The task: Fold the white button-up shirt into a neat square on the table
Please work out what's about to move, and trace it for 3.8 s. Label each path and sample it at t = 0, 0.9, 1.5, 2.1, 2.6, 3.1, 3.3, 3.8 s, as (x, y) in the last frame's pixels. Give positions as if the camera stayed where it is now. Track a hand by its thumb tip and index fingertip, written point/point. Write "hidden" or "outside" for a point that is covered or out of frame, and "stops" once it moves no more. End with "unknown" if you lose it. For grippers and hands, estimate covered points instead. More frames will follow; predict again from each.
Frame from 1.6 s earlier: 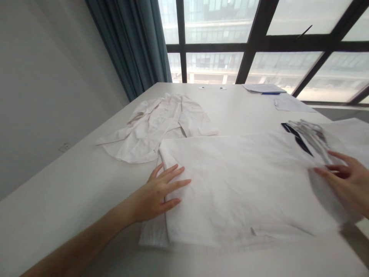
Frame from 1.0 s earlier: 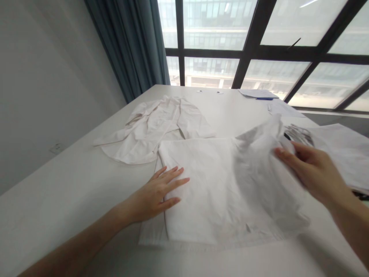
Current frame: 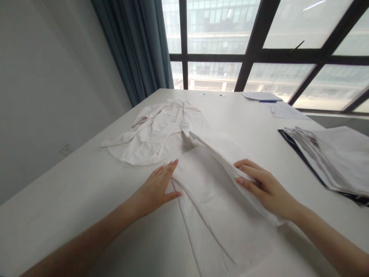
white folded shirt: (225, 200) (232, 187) (232, 191) (234, 192) (236, 192) (239, 191) (240, 189) (231, 170)
left hand: (181, 192)/(179, 162) (175, 172)/(173, 161) (176, 168)/(177, 162) (174, 166)/(177, 163) (173, 169)/(182, 167) (185, 187)/(190, 186) (183, 185)/(186, 185) (185, 196)/(190, 196)
right hand: (237, 178)/(234, 180) (237, 199)/(231, 200) (236, 209)/(228, 209) (237, 212)/(233, 215) (237, 232)/(235, 239) (236, 243)/(236, 252) (236, 255)/(237, 263) (245, 207)/(257, 213)

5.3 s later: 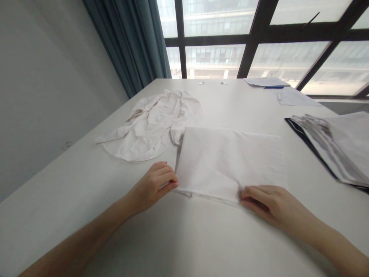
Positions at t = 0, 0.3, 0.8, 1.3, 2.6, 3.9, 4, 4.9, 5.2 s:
white folded shirt: (231, 165) (231, 165) (236, 170) (236, 170) (232, 176) stops
left hand: (177, 183)/(174, 187) (177, 184)/(183, 173) (182, 195)/(189, 193) (188, 203)/(199, 202) (181, 206)/(193, 210) (221, 204)/(229, 205) (221, 205)/(229, 204) (225, 212)/(227, 213) (225, 214)/(227, 213)
right hand: (244, 201)/(243, 203) (241, 203)/(239, 203) (248, 204)/(252, 209) (247, 206)/(251, 214) (266, 172)/(264, 164) (279, 173)/(280, 166) (277, 175)/(281, 169) (279, 180)/(285, 182) (278, 184)/(284, 183)

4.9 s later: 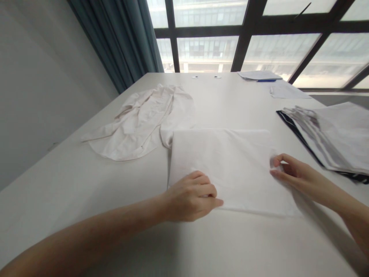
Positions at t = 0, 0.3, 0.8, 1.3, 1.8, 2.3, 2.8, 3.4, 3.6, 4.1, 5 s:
white folded shirt: (228, 169) (226, 169) (226, 169) (226, 169) (227, 169) (227, 169) (226, 170) (231, 175) (233, 178) (233, 178) (234, 186)
left hand: (218, 204)/(220, 205) (218, 206)/(220, 205) (211, 200)/(230, 205) (214, 214)/(234, 209) (215, 192)/(222, 188) (215, 211)/(232, 196) (198, 161)/(213, 159) (176, 141)/(182, 136) (167, 134)/(173, 132) (181, 149)/(192, 141) (193, 150)/(202, 139)
right hand: (269, 170)/(275, 172) (269, 175)/(274, 173) (271, 168)/(271, 162) (244, 191)/(231, 170) (245, 189)/(232, 171) (247, 188)/(228, 178) (248, 188)/(228, 179) (262, 200)/(241, 191) (259, 197)/(244, 193) (206, 199)/(187, 187) (207, 214)/(185, 200)

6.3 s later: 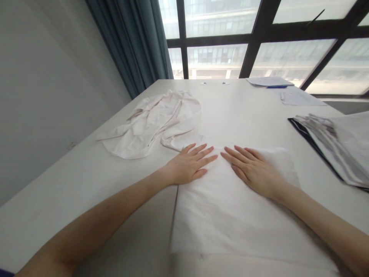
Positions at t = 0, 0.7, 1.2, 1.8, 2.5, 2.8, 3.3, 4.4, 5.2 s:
white folded shirt: (242, 199) (241, 196) (240, 197) (242, 198) (241, 200) (242, 200) (243, 202) (246, 204) (245, 208)
left hand: (206, 170)/(217, 157) (201, 163)/(210, 151) (193, 148)/(197, 145) (193, 146)/(196, 142) (193, 145)/(196, 140) (189, 137)/(194, 140) (191, 140)/(194, 139) (190, 139)/(195, 143) (197, 150)/(196, 144)
right hand: (232, 168)/(221, 154) (264, 154)/(261, 142) (274, 149)/(276, 139) (271, 149)/(274, 138) (266, 155)/(268, 143) (267, 155)/(270, 144) (267, 156)/(271, 145) (274, 150)/(275, 149) (270, 151)/(274, 148)

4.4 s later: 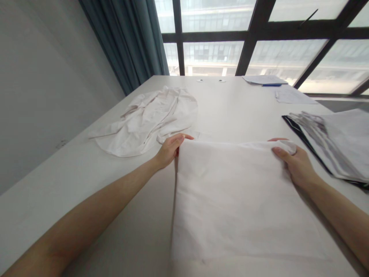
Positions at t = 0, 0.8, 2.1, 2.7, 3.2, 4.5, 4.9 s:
left hand: (187, 136)/(192, 140) (194, 147)/(193, 141) (186, 136)/(191, 141) (187, 138)/(192, 140) (187, 139)/(191, 137) (194, 153)/(195, 148) (196, 152)/(197, 146)
right hand: (269, 147)/(270, 146) (266, 147)/(269, 144) (268, 146)/(270, 147) (268, 146)/(270, 147) (268, 146)/(270, 148) (277, 147)/(271, 140) (258, 159)/(261, 154)

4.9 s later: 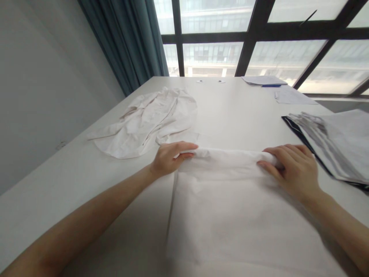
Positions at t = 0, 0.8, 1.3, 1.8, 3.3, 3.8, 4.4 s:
white folded shirt: (242, 208) (235, 214) (234, 213) (231, 210) (224, 203) (222, 201) (221, 194)
left hand: (194, 154)/(195, 148) (217, 172)/(198, 167) (218, 175)/(203, 171) (213, 168)/(193, 162) (200, 156)/(179, 152) (193, 144)/(174, 150) (184, 138)/(182, 140)
right hand: (257, 160)/(260, 156) (248, 169)/(255, 171) (226, 174)/(228, 164) (227, 167)/(236, 165) (241, 154)/(257, 157) (244, 151)/(258, 156) (250, 144)/(251, 146)

